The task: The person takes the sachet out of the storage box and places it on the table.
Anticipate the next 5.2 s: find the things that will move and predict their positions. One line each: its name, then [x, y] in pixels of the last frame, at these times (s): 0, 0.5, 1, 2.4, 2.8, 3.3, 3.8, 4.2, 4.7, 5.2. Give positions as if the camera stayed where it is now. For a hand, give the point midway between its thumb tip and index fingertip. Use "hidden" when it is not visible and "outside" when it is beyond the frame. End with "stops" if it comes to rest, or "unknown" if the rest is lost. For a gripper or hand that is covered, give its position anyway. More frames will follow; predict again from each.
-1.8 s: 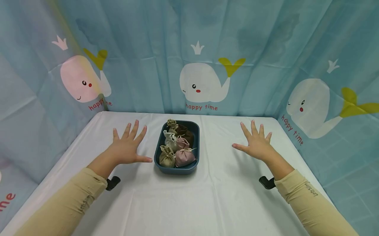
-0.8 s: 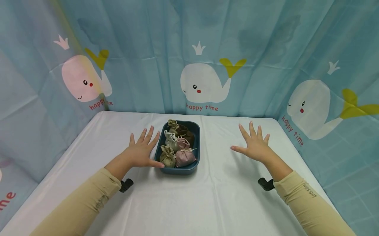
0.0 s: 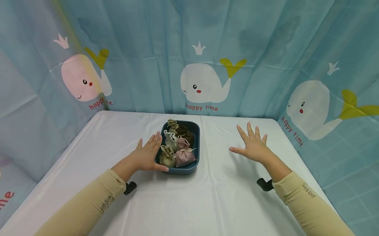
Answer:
right hand: [232, 137] [232, 136] [232, 132] [201, 125] [192, 128] [186, 136] [181, 141] [180, 146] [183, 147] [184, 144]

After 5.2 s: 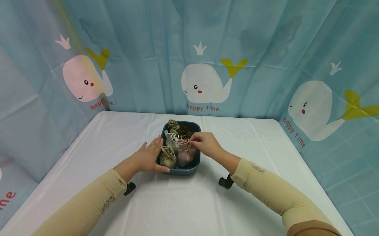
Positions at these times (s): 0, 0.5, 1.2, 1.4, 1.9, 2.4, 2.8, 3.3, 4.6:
pink drawstring sachet: [186, 154] [188, 149] [191, 143] [194, 141] [203, 135] [214, 131] [220, 131] [222, 134] [223, 139]
right hand: [185, 144] [187, 138] [194, 131] [196, 130] [206, 123] [218, 118] [224, 120] [225, 124] [227, 131]

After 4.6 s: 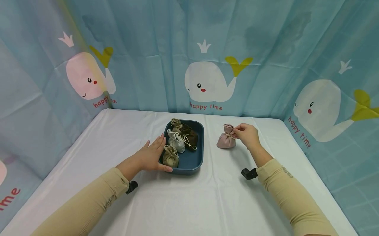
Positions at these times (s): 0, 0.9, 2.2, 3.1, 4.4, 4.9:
right hand: [231, 130] [234, 122] [209, 122] [181, 140] [171, 156] [171, 155]

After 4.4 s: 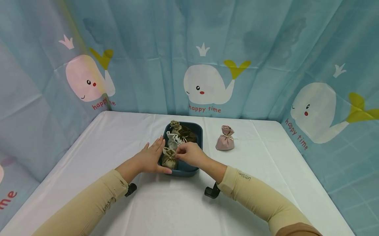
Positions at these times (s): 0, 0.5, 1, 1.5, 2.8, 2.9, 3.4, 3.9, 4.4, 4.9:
khaki drawstring sachet: [169, 159] [170, 160] [173, 158] [178, 152] [199, 135] [200, 134] [215, 129] [225, 128] [237, 127] [243, 129]
right hand: [171, 158] [170, 157] [173, 151] [178, 143] [201, 126] [203, 125] [219, 121] [231, 119] [243, 118] [249, 121]

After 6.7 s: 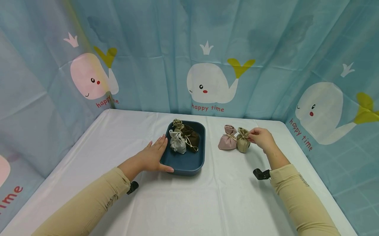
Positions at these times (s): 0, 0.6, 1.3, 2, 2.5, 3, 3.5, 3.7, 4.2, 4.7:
right hand: [246, 135] [247, 132] [241, 123] [218, 119] [201, 120] [187, 123] [177, 129] [175, 132] [173, 135] [171, 135]

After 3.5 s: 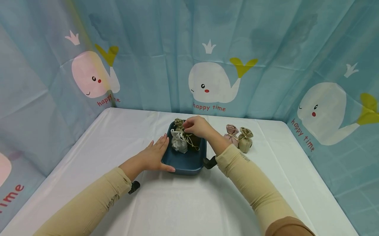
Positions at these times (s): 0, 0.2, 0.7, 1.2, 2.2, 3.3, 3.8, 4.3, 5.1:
silver-white drawstring sachet: [179, 142] [179, 142] [179, 142] [179, 143] [179, 146] [185, 138] [194, 133] [206, 131] [225, 137]
right hand: [179, 129] [177, 132] [174, 135] [172, 134] [175, 133] [183, 125] [194, 119] [208, 116] [228, 123]

